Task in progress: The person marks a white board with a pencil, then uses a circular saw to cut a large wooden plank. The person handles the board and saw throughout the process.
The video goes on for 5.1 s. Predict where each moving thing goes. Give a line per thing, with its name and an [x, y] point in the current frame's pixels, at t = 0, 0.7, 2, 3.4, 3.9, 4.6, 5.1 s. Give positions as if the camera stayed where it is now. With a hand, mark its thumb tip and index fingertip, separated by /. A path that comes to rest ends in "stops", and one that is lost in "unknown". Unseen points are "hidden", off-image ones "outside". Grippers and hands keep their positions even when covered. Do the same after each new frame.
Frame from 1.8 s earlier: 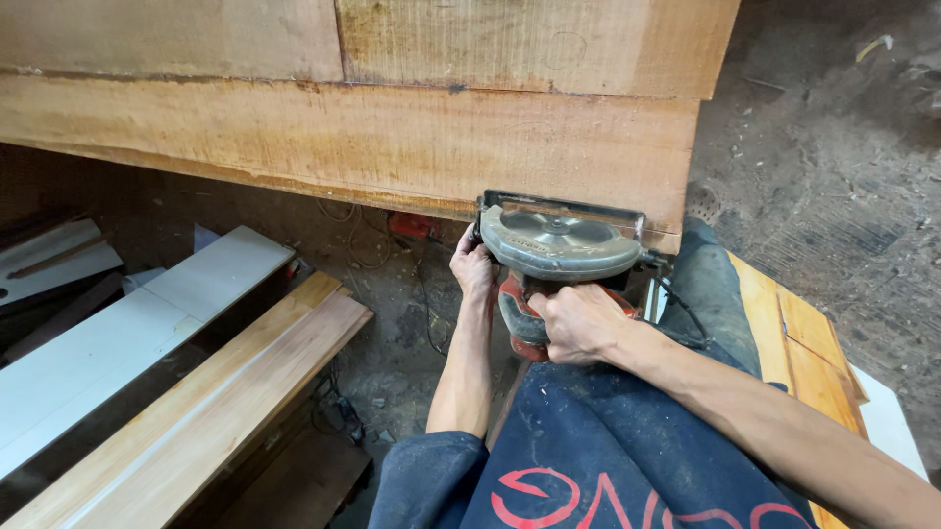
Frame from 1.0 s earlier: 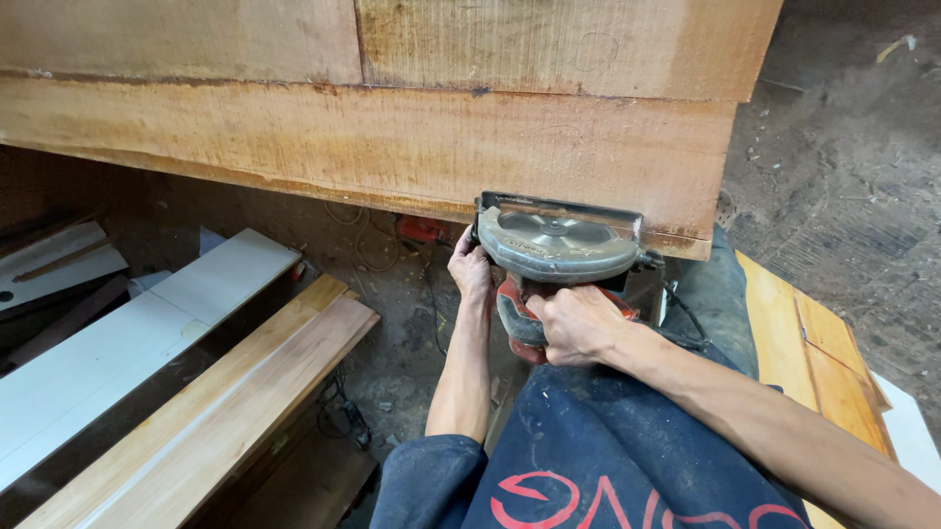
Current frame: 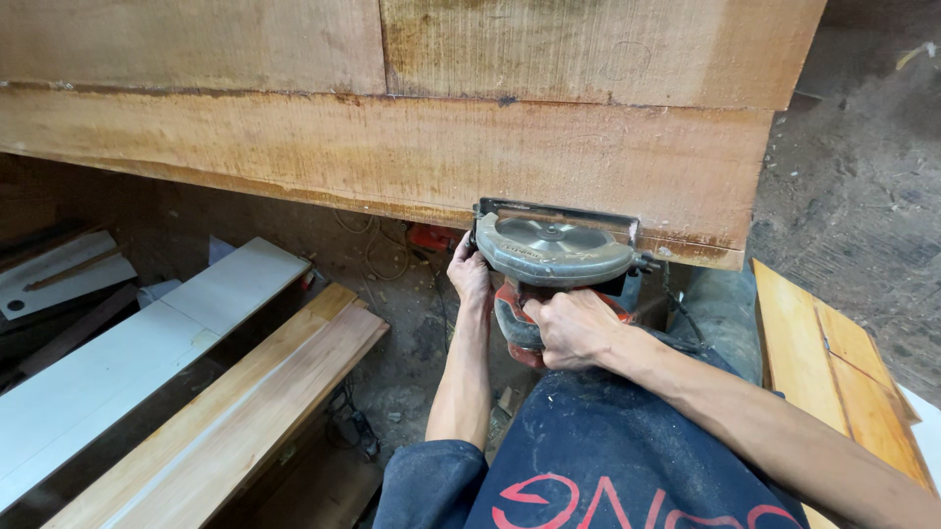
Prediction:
grey and red circular saw: [554, 266] [536, 264] [506, 254] [473, 249] [467, 243] [455, 247] [446, 246]
left hand: [488, 248]/[478, 227] [472, 237]/[466, 225] [449, 237]/[441, 221] [422, 228]/[416, 214] [417, 234]/[411, 214] [409, 229]/[403, 213] [401, 227]/[396, 212]
right hand: [543, 344]/[540, 315] [519, 340]/[523, 314] [490, 326]/[484, 305] [427, 323]/[444, 293] [435, 323]/[438, 296] [408, 320]/[425, 293] [407, 313]/[416, 291]

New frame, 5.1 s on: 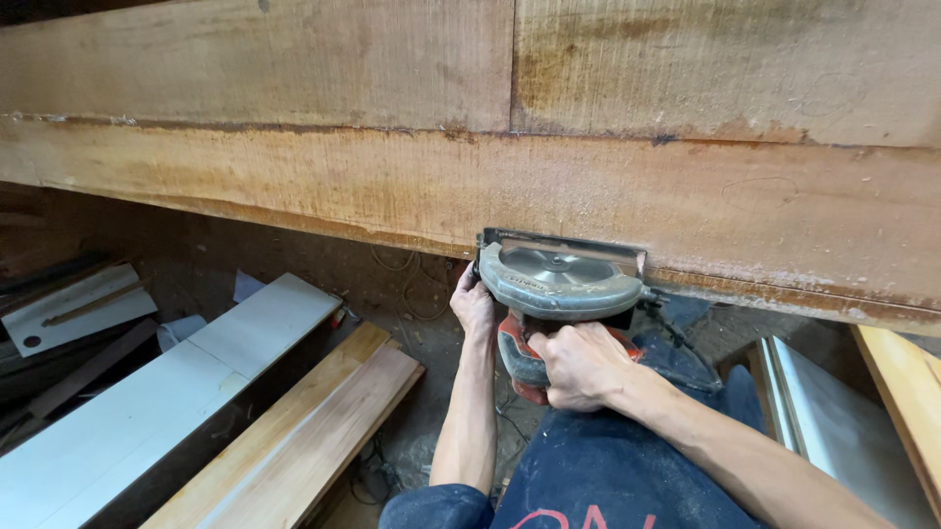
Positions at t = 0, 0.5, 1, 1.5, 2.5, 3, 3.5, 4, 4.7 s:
grey and red circular saw: [560, 298] [545, 297] [529, 292] [519, 290] [498, 286] [489, 284] [473, 280] [460, 279] [444, 274]
left hand: [490, 273]/[484, 257] [479, 270]/[472, 255] [466, 266]/[459, 253] [458, 265]/[451, 251] [442, 267]/[435, 247] [433, 262]/[428, 247] [422, 264]/[416, 246] [411, 263]/[406, 244] [399, 258]/[393, 241]
right hand: [542, 384]/[548, 356] [511, 382]/[529, 349] [493, 376]/[514, 347] [473, 374]/[500, 342] [474, 360]/[471, 335] [463, 354]/[459, 331] [443, 350]/[440, 327] [432, 345]/[427, 323] [412, 340]/[409, 319]

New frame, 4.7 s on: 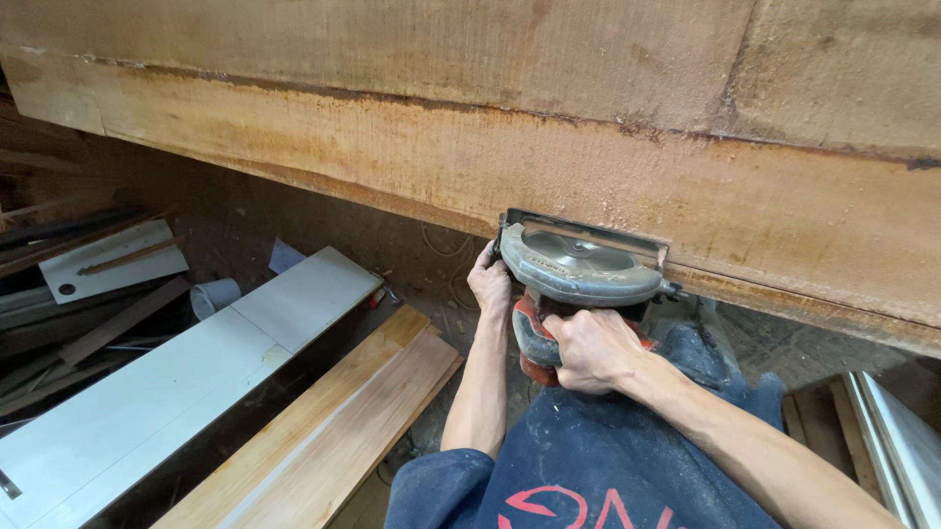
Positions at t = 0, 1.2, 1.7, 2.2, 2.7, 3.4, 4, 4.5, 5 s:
grey and red circular saw: [578, 285] [552, 278] [539, 276] [530, 272] [516, 268] [499, 264] [485, 258] [474, 255] [465, 252]
left hand: [507, 258]/[502, 238] [487, 253]/[482, 232] [477, 249]/[472, 230] [470, 246]/[465, 229] [459, 241]/[455, 226] [446, 237]/[442, 222] [436, 234]/[432, 219] [427, 230]/[424, 217] [421, 228]/[416, 216]
right hand: [567, 362]/[559, 337] [533, 352]/[529, 328] [516, 347]/[513, 322] [504, 342]/[503, 321] [486, 336]/[485, 313] [463, 330]/[469, 309] [445, 324]/[453, 302] [431, 320]/[442, 298] [426, 312]/[430, 294]

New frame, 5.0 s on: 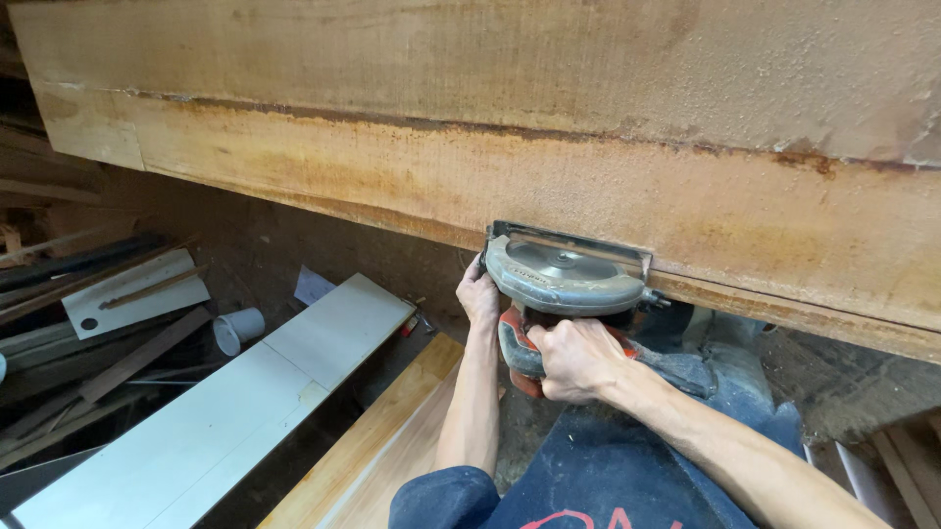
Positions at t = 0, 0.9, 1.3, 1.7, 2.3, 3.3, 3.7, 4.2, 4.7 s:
grey and red circular saw: [562, 292] [544, 287] [534, 284] [524, 281] [505, 277] [494, 263] [499, 258] [495, 269] [495, 277]
left hand: [495, 263]/[488, 249] [481, 262]/[477, 244] [473, 262]/[469, 244] [464, 259]/[460, 242] [451, 252]/[447, 239] [443, 250]/[441, 228] [445, 251]/[441, 228] [442, 252]/[437, 234] [445, 252]/[440, 239]
right hand: [544, 371]/[544, 348] [524, 364]/[524, 339] [506, 362]/[512, 336] [495, 352]/[497, 335] [470, 347]/[480, 327] [473, 336]/[467, 315] [466, 340]/[466, 316] [471, 342]/[468, 321] [460, 343]/[464, 318]

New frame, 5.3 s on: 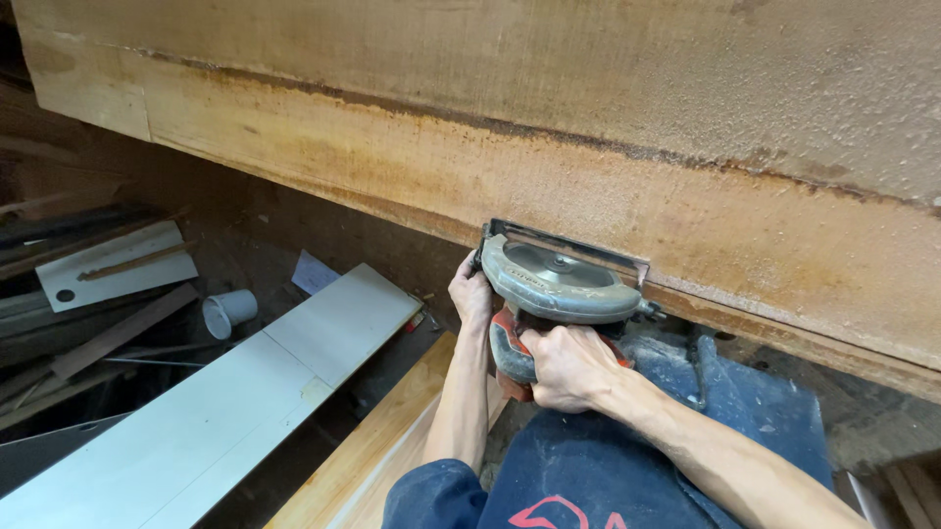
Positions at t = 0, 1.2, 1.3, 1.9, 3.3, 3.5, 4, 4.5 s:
grey and red circular saw: [557, 298] [529, 289] [527, 289] [515, 285] [486, 274] [483, 271] [474, 269] [463, 265]
left hand: [488, 267]/[485, 248] [465, 257]/[461, 241] [463, 257]/[460, 240] [453, 252]/[449, 237] [433, 246]/[430, 229] [428, 245]/[426, 227] [423, 239]/[420, 225] [414, 240]/[412, 222]
right hand: [542, 377]/[537, 353] [503, 362]/[501, 339] [500, 360]/[499, 337] [473, 356]/[483, 331] [456, 338]/[453, 317] [452, 336]/[448, 316] [439, 331]/[438, 311] [424, 328]/[427, 308]

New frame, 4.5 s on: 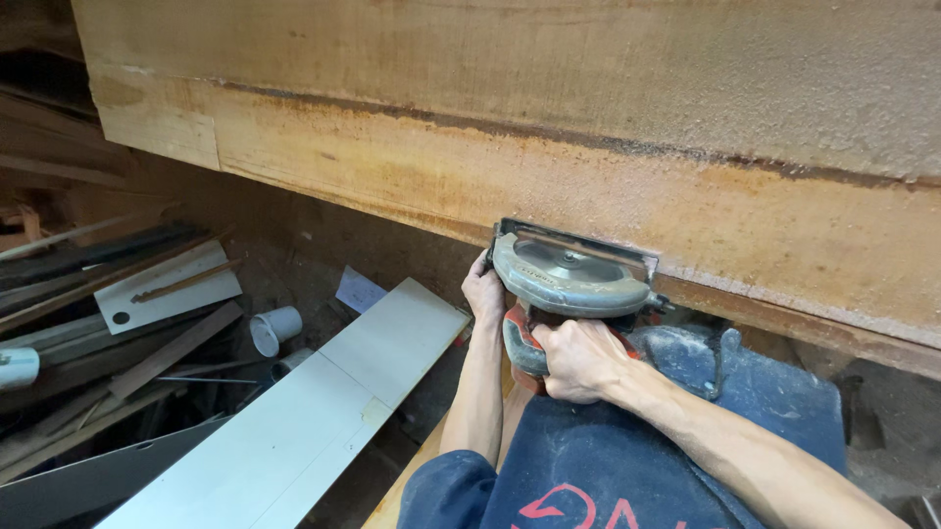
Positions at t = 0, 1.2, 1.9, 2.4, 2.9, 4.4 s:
grey and red circular saw: [569, 294] [544, 285] [533, 283] [522, 280] [515, 277] [474, 265]
left hand: [500, 264]/[497, 246] [479, 256]/[477, 240] [470, 256]/[467, 238] [463, 254]/[459, 236] [457, 248]/[452, 232] [425, 243]/[423, 225]
right hand: [550, 369]/[549, 346] [520, 356]/[516, 334] [510, 350]/[503, 327] [497, 346]/[492, 323] [485, 343]/[483, 320] [441, 326]/[438, 305]

